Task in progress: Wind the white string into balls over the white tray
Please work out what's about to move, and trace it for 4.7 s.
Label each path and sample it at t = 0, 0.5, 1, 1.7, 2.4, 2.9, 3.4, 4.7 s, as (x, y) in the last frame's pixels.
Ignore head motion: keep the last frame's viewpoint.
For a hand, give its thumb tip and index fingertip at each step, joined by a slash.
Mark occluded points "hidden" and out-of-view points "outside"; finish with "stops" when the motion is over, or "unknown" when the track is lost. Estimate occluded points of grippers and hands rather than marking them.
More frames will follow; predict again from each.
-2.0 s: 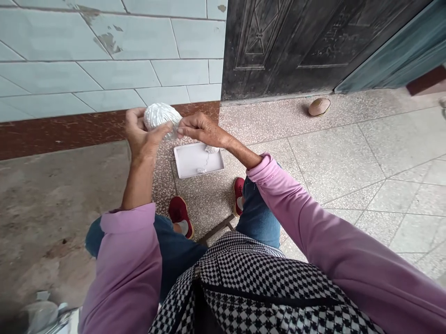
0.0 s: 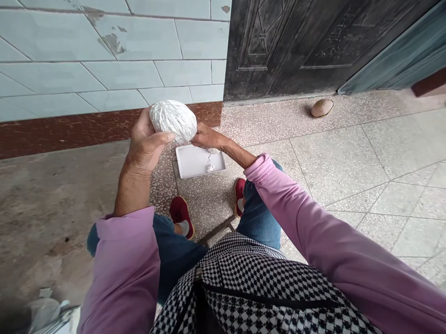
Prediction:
large white string ball: (174, 122) (177, 131) (196, 141) (163, 115) (186, 134) (188, 136) (161, 114) (175, 143)
left hand: (173, 135)/(163, 110) (185, 142)/(170, 119) (199, 152)/(193, 130) (155, 118)/(155, 108) (188, 135)/(178, 123) (175, 133)/(184, 125) (148, 113)/(153, 106) (151, 132)/(168, 125)
right hand: (180, 139)/(189, 141) (171, 117)/(189, 132) (178, 103)/(203, 119) (182, 130)/(187, 139) (173, 116)/(197, 127) (168, 105)/(197, 117) (166, 129)/(187, 136) (175, 113)/(200, 119)

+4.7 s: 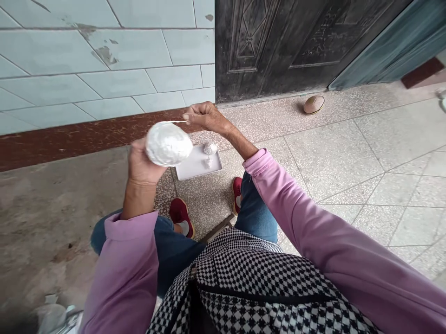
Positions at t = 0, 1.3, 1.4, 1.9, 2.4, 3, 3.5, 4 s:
large white string ball: (168, 145) (115, 152) (125, 153) (145, 158) (98, 166) (153, 155) (137, 156) (64, 184)
loose white string strand: (177, 122) (159, 133) (165, 133) (174, 157) (198, 144) (178, 151) (184, 153) (215, 120)
left hand: (144, 136)/(161, 129) (100, 137)/(121, 127) (114, 139)/(129, 129) (158, 160)/(150, 141) (116, 162)/(100, 148) (163, 156)/(155, 136) (142, 154)/(130, 139) (87, 172)/(67, 160)
right hand: (167, 117)/(192, 121) (277, 115)/(276, 120) (268, 115)/(265, 120) (181, 157)/(189, 161) unknown

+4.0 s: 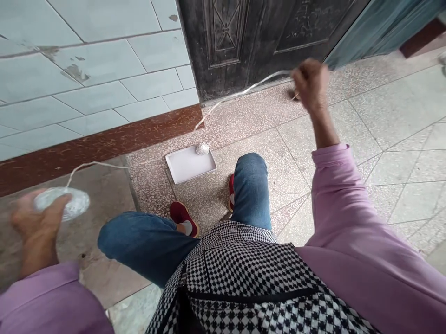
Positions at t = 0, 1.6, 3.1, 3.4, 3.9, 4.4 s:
large white string ball: (63, 203) (177, 168) (198, 166) stops
loose white string strand: (199, 123) (199, 163) (194, 134) (178, 151) (182, 133) (177, 152)
left hand: (81, 190)/(61, 180) (180, 164)/(174, 159) (139, 151)/(138, 150) (170, 158)/(167, 156) (131, 157)/(128, 156) (180, 154)/(179, 151)
right hand: (231, 129)/(232, 123) (218, 159)/(223, 161) (259, 112)/(262, 117) (186, 150)/(184, 146) (236, 94)/(246, 101) (163, 150)/(178, 151)

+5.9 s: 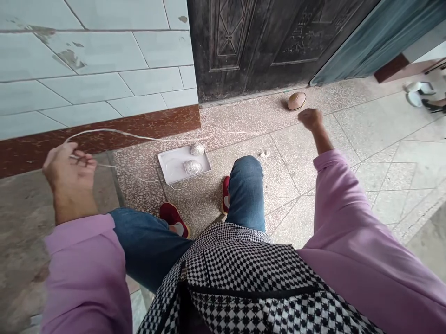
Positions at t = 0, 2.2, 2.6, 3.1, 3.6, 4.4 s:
small wad of white string: (264, 154) (236, 158) (229, 164) (230, 161) (230, 157) (215, 165)
loose white string strand: (174, 140) (170, 126) (159, 114) (163, 157) (210, 121) (170, 135)
right hand: (286, 104)/(296, 115) (263, 105)/(272, 112) (250, 112)/(255, 113) (172, 158)/(171, 164) (257, 118)/(259, 122) (220, 139)/(220, 145)

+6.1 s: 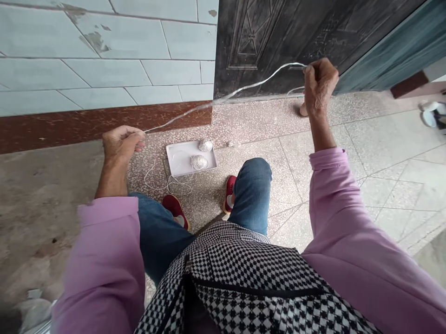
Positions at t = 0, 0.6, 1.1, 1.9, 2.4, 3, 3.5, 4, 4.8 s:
small wad of white string: (231, 144) (244, 142) (241, 141) (221, 159) (278, 156) (268, 157) (268, 157) (268, 157) (236, 159)
loose white string strand: (223, 98) (174, 144) (214, 137) (192, 123) (202, 127) (189, 138) (180, 141) (197, 133) (192, 133)
left hand: (143, 136)/(141, 134) (167, 139)/(165, 138) (137, 135)/(135, 129) (132, 127)/(130, 127) (126, 132)/(126, 129) (154, 138)/(154, 141) (166, 138)/(166, 142) (139, 138)/(137, 134) (132, 142)/(130, 142)
right hand: (272, 91)/(272, 104) (169, 139)/(180, 149) (249, 120)/(251, 128) (252, 120)/(256, 127) (287, 107)/(282, 114) (269, 107)/(263, 103) (185, 138)/(199, 142) (255, 121)/(264, 127) (254, 122)/(259, 127)

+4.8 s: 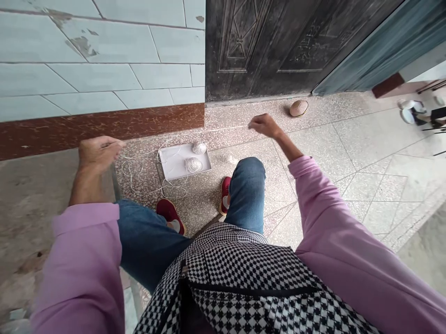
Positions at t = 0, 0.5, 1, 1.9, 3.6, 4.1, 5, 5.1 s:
small wad of white string: (231, 160) (253, 154) (275, 149) hidden hidden hidden hidden hidden
loose white string strand: (185, 135) (192, 126) (179, 135) (188, 140) (184, 146) (170, 146) (181, 142) (181, 138)
right hand: (246, 123)/(252, 128) (285, 114)/(284, 118) (258, 118)/(252, 119) (240, 134)/(239, 139) (260, 111)/(258, 118) (189, 146)/(196, 151) (195, 144)/(210, 147) (218, 141)/(234, 144)

